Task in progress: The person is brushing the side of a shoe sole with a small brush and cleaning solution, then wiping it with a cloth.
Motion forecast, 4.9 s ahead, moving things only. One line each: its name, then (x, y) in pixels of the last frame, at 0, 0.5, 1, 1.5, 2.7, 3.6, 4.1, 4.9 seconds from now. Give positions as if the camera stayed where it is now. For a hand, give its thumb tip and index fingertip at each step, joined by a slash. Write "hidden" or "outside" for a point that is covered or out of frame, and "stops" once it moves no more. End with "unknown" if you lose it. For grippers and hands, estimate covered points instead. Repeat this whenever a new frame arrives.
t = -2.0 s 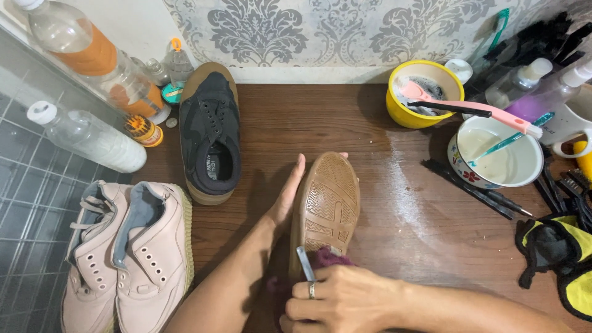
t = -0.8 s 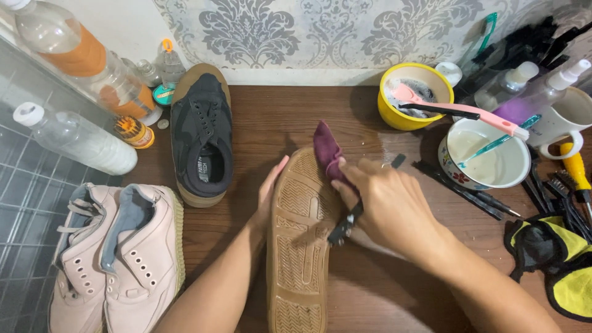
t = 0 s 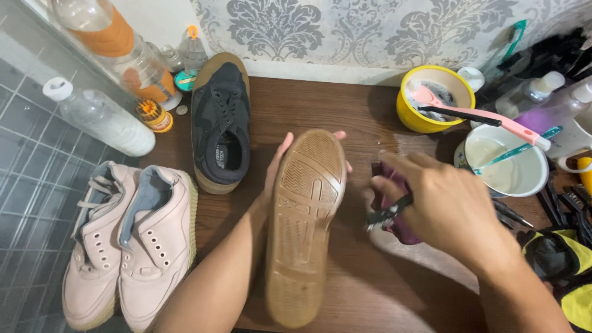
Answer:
black sneaker with gum sole: (303, 228) (303, 240) (304, 239) (306, 221) (293, 221) (303, 251) (305, 223) (338, 205)
small black brush: (400, 205) (378, 182) (365, 187) (381, 225) (356, 280) (354, 302) (371, 301) (407, 211)
maroon cloth: (396, 202) (378, 182) (427, 197) (396, 195) (445, 194) stops
left hand: (292, 132)/(344, 137) (314, 148)/(350, 170) (314, 149)/(346, 148) (296, 141)/(316, 122) (273, 140)/(317, 119) (321, 173)/(363, 160) (287, 139)/(316, 123) (284, 216)/(247, 217)
right hand: (376, 182)/(385, 170) (357, 171)/(364, 169) (340, 190)/(351, 187) (388, 219)/(378, 194) (326, 284)/(323, 247) (316, 313)/(313, 276) outside/(318, 244) (398, 195)/(413, 161)

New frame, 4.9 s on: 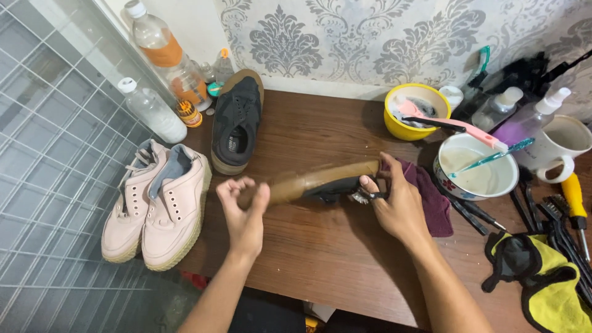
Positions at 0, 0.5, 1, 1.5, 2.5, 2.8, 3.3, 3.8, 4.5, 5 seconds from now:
black sneaker with gum sole: (313, 183) (327, 216) (327, 213) (317, 205) (312, 214) (314, 220) (313, 218) (312, 215) (310, 222) (304, 222)
small black brush: (372, 195) (353, 203) (385, 183) (439, 131) (357, 149) (364, 142) (359, 150) (356, 166) (367, 144) (339, 181)
left hand: (267, 185)/(241, 187) (313, 226)/(310, 195) (345, 152)/(357, 141) (324, 142)/(341, 146) (342, 141)/(350, 158) (342, 143)/(348, 160) (339, 142)/(343, 160) (341, 140)/(346, 154) (339, 145)/(346, 163) (340, 140)/(350, 162)
right hand: (363, 179)/(381, 155) (350, 185)/(353, 159) (380, 169)/(371, 155) (424, 120)/(427, 121) (329, 154)/(344, 166) (339, 141)/(353, 157) (336, 150)/(350, 167) (334, 164)/(349, 180) (343, 141)/(359, 158) (310, 184)/(330, 202)

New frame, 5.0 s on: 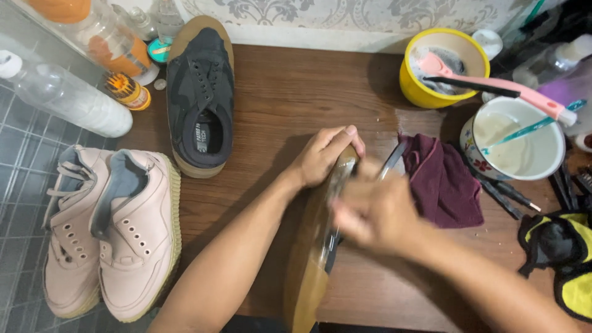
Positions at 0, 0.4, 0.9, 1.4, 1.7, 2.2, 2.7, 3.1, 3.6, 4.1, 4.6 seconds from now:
small black brush: (366, 196) (382, 163) (364, 195) (380, 166) (378, 166) (394, 140) (370, 186) (388, 162) (359, 226) (369, 218) (400, 149)
left hand: (355, 127)/(367, 154) (354, 130)/(362, 156) (353, 129)/(364, 157) (351, 129)/(360, 153) (354, 132)/(353, 157) (351, 132)/(348, 157) (354, 135)/(357, 155) (353, 134)/(352, 158) (357, 133)/(367, 160) (357, 132)/(369, 159) (354, 132)/(362, 156)
right hand: (327, 206)/(354, 223) (347, 167)/(372, 187) (324, 214)/(350, 227) (344, 170)/(367, 189) (335, 175)/(356, 191) (351, 147)/(369, 159) (334, 194)/(358, 208) (350, 157)/(372, 179) (323, 243)/(353, 255) (331, 229)/(362, 243) (369, 148)/(382, 168)

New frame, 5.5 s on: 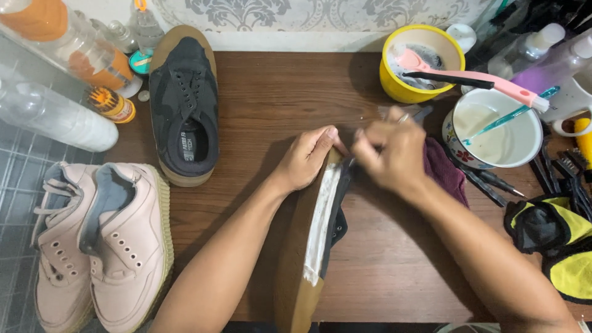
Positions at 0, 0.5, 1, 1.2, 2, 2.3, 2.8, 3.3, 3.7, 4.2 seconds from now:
small black brush: (385, 137) (364, 168) (361, 165) (381, 139) (374, 157) (372, 165) (351, 235) (387, 147) (377, 163) (387, 139)
right hand: (357, 135)/(373, 154) (330, 176)/(354, 192) (321, 176)/(347, 188) (338, 145)/(358, 160) (334, 163)/(355, 178) (336, 171)/(360, 187) (310, 242)/(347, 263) (362, 141)/(380, 164) (349, 163)/(365, 184) (363, 139)/(375, 157)

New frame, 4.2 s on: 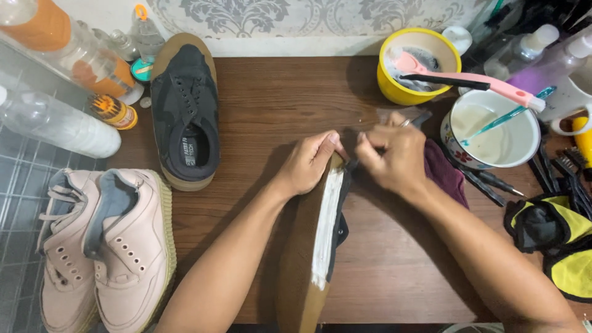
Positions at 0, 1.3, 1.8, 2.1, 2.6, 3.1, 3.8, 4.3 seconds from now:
small black brush: (385, 141) (368, 136) (348, 200) (352, 192) (348, 218) (367, 164) (357, 202) (378, 153)
left hand: (338, 135)/(346, 152) (350, 139)/(347, 160) (346, 145)/(352, 162) (345, 141)/(350, 162) (342, 140)/(351, 167) (341, 140)/(338, 161) (339, 136)/(350, 161) (341, 138)/(346, 159)
right hand: (361, 141)/(374, 159) (329, 160)/(357, 166) (313, 224)/(346, 228) (314, 214)/(347, 225) (313, 238)/(345, 243) (337, 174)/(360, 186) (325, 220)/(356, 230) (348, 155)/(368, 172)

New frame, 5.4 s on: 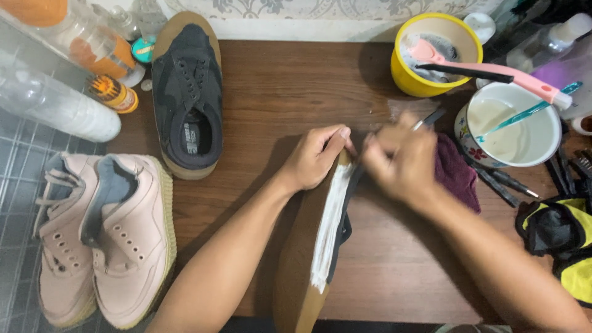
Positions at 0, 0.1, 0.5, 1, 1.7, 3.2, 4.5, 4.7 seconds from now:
small black brush: (396, 144) (365, 186) (367, 184) (389, 132) (361, 160) (382, 157) (355, 237) (373, 188)
left hand: (348, 131)/(357, 151) (347, 130)/(357, 152) (348, 131)/(353, 153) (345, 130)/(344, 153) (349, 138)/(345, 157) (354, 137)/(347, 158) (347, 129)/(360, 156) (350, 132)/(359, 156)
right hand: (367, 138)/(385, 163) (334, 191)/(360, 213) (335, 198)/(361, 214) (352, 138)/(378, 154) (319, 181)/(352, 188) (345, 167)/(370, 180) (321, 259)/(353, 269) (335, 203)/(366, 217)

